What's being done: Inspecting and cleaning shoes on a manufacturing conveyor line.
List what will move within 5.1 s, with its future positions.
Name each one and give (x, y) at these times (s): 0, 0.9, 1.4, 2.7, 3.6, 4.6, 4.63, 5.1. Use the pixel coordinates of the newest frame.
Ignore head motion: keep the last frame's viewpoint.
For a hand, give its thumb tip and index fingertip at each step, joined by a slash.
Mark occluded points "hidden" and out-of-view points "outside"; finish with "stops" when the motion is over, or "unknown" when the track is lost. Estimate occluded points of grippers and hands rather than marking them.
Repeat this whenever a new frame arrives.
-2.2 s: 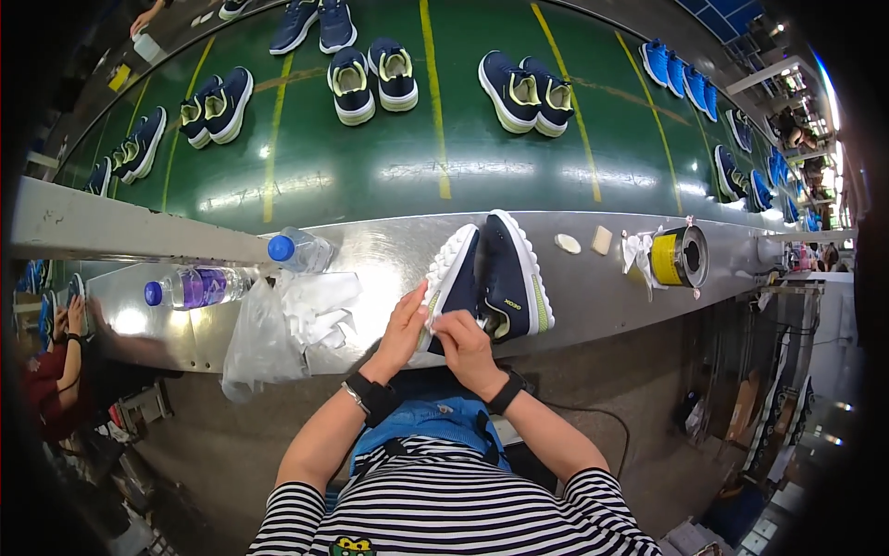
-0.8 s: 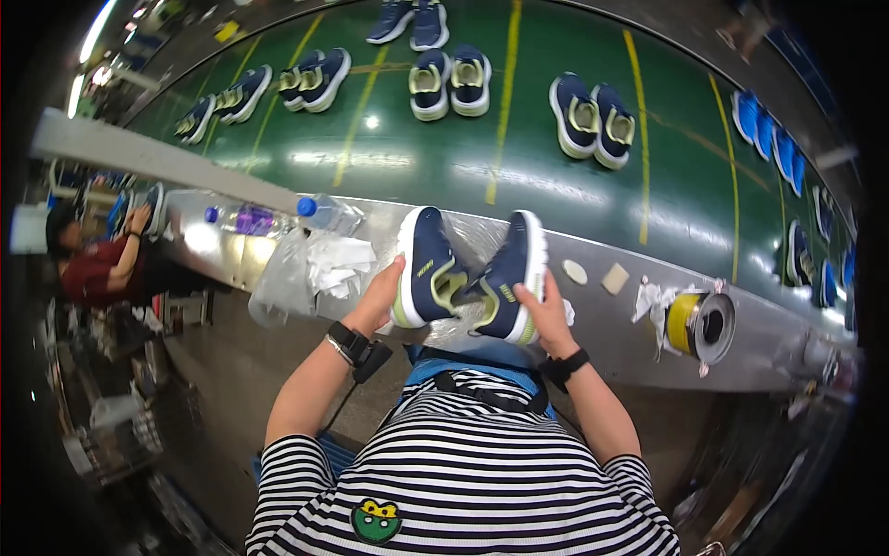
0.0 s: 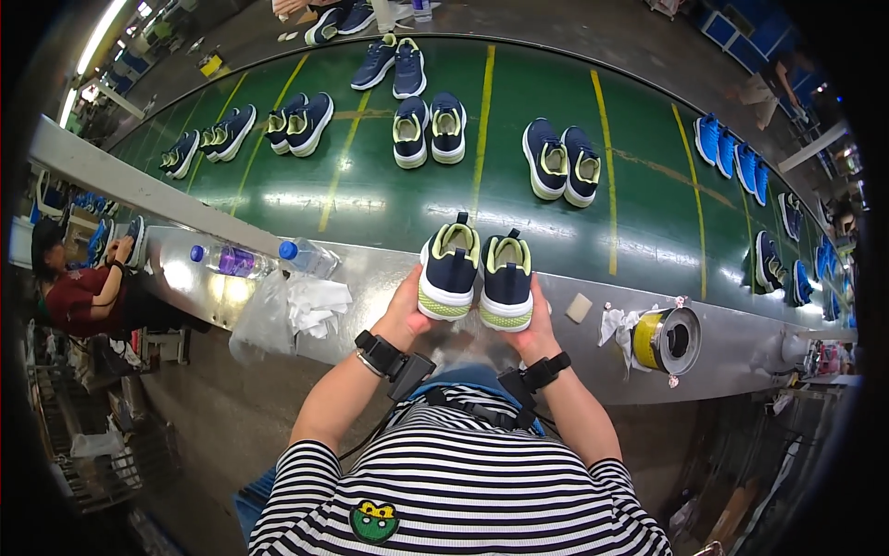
navy sneaker with white sole: (449, 270) (423, 257) (431, 248) (438, 278) (422, 288) (694, 204) stops
navy sneaker with white sole: (506, 279) (476, 302) (476, 302) (476, 302) (464, 283) (715, 226) stops
white cleaning cloth: hidden (525, 363) (462, 316) (546, 328) (533, 342) stops
pair of navy sneakers: (429, 131) (429, 131) (429, 131) (429, 131) (429, 131) (431, 140) (432, 140) (443, 163)
pair of navy sneakers: (561, 163) (561, 163) (561, 163) (561, 163) (561, 163) (561, 163) (561, 163) (667, 215)
left hand: (420, 261)/(451, 257) (398, 247)/(432, 245) (405, 247)/(437, 240) (408, 273)/(441, 266) (409, 314)/(419, 314) (458, 177)/(454, 142) (458, 176)/(455, 143) (453, 193)/(450, 168)
right hand: (533, 272)/(506, 265) (530, 352)/(536, 341) (452, 304)/(464, 302) (546, 334)/(554, 320) (446, 352)/(442, 324) (626, 218)/(628, 182) (616, 219)/(615, 184) (667, 261)/(674, 245)

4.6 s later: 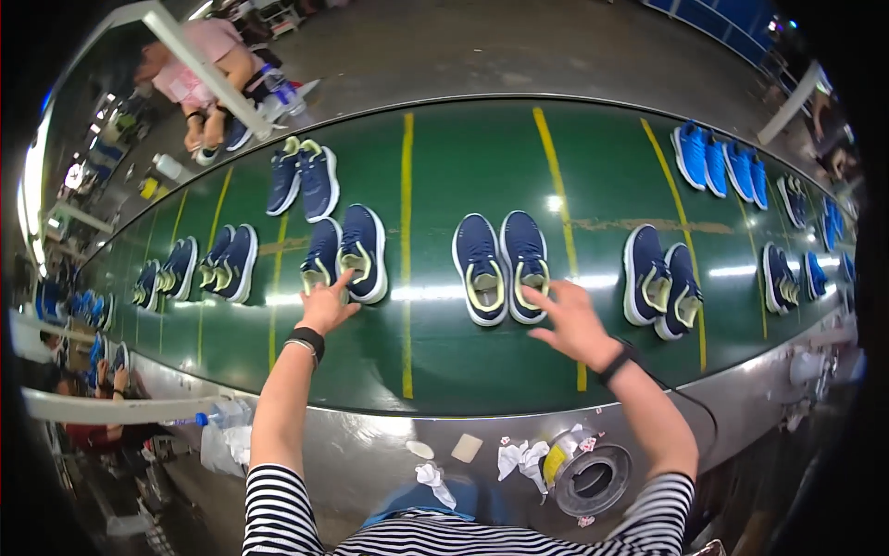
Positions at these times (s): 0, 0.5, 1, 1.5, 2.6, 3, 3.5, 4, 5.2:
pair of navy sneakers: (344, 254) (363, 289) (337, 436) (312, 456) (285, 461) (273, 458) (268, 463) stops
pair of navy sneakers: (501, 268) (614, 319) (688, 420) (679, 432) stops
navy sneaker with white sole: (217, 260) (217, 260) (217, 260) (217, 260) (246, 304) (321, 448) (331, 443) (326, 454) (309, 455)
navy sneaker with white sole: (239, 263) (239, 263) (239, 263) (239, 263) (283, 309) (376, 441) (360, 448) stops
white oval eraser: (420, 449) (420, 449) (420, 449) (420, 449) (420, 449) (420, 449) (457, 432) (453, 445) (453, 445)
left hand: (357, 310)/(350, 271) (355, 331)/(349, 301) (360, 475)/(349, 456) (337, 494)/(330, 478) (293, 506)/(295, 498) (283, 509)/(281, 490) (337, 473)/(325, 447) (321, 475)/(326, 467) (307, 474)/(312, 465)
right hand: (541, 335)/(533, 294) (604, 389)/(619, 361) (671, 472)/(684, 451) (529, 511)/(526, 496) (268, 327)/(266, 309) (372, 491)/(363, 480) (470, 451)/(459, 435) (394, 485)/(394, 478) (320, 501)/(326, 494)

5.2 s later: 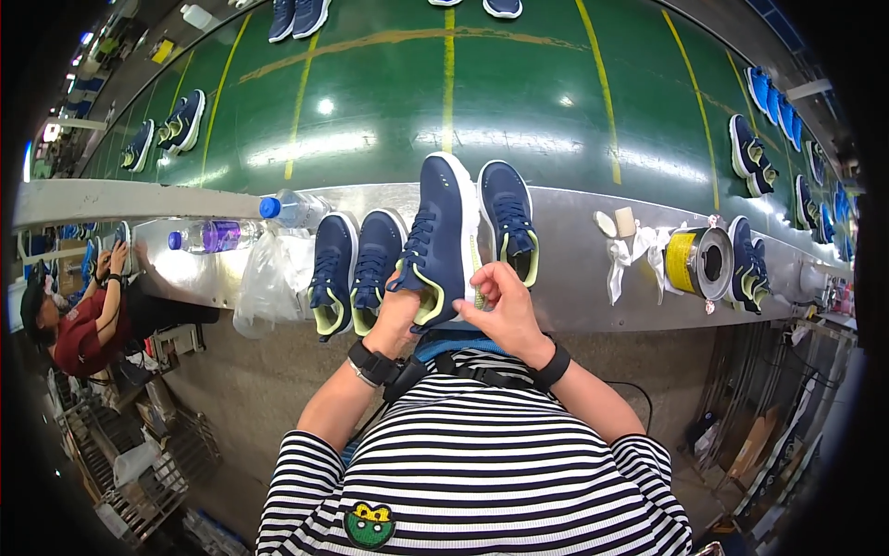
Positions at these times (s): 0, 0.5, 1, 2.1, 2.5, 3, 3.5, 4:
navy sneaker with white sole: (440, 239) (439, 240) (460, 237) (430, 310) (431, 309) (425, 306) (424, 304) (418, 301)
white oval eraser: (604, 222) (604, 222) (606, 225) (465, 317) (467, 334) stops
left hand: (426, 274)/(432, 262) (422, 273)/(417, 249) (453, 305)/(446, 285) (458, 359)/(454, 352) (454, 363)/(453, 356) (448, 362)/(455, 355) stops
right hand: (463, 300)/(476, 286) (591, 259)/(594, 253) (604, 229)/(607, 227) (454, 314)/(466, 321) (456, 333)/(467, 338) (463, 358)/(470, 358) (454, 336)/(466, 342) (451, 338)/(464, 343)

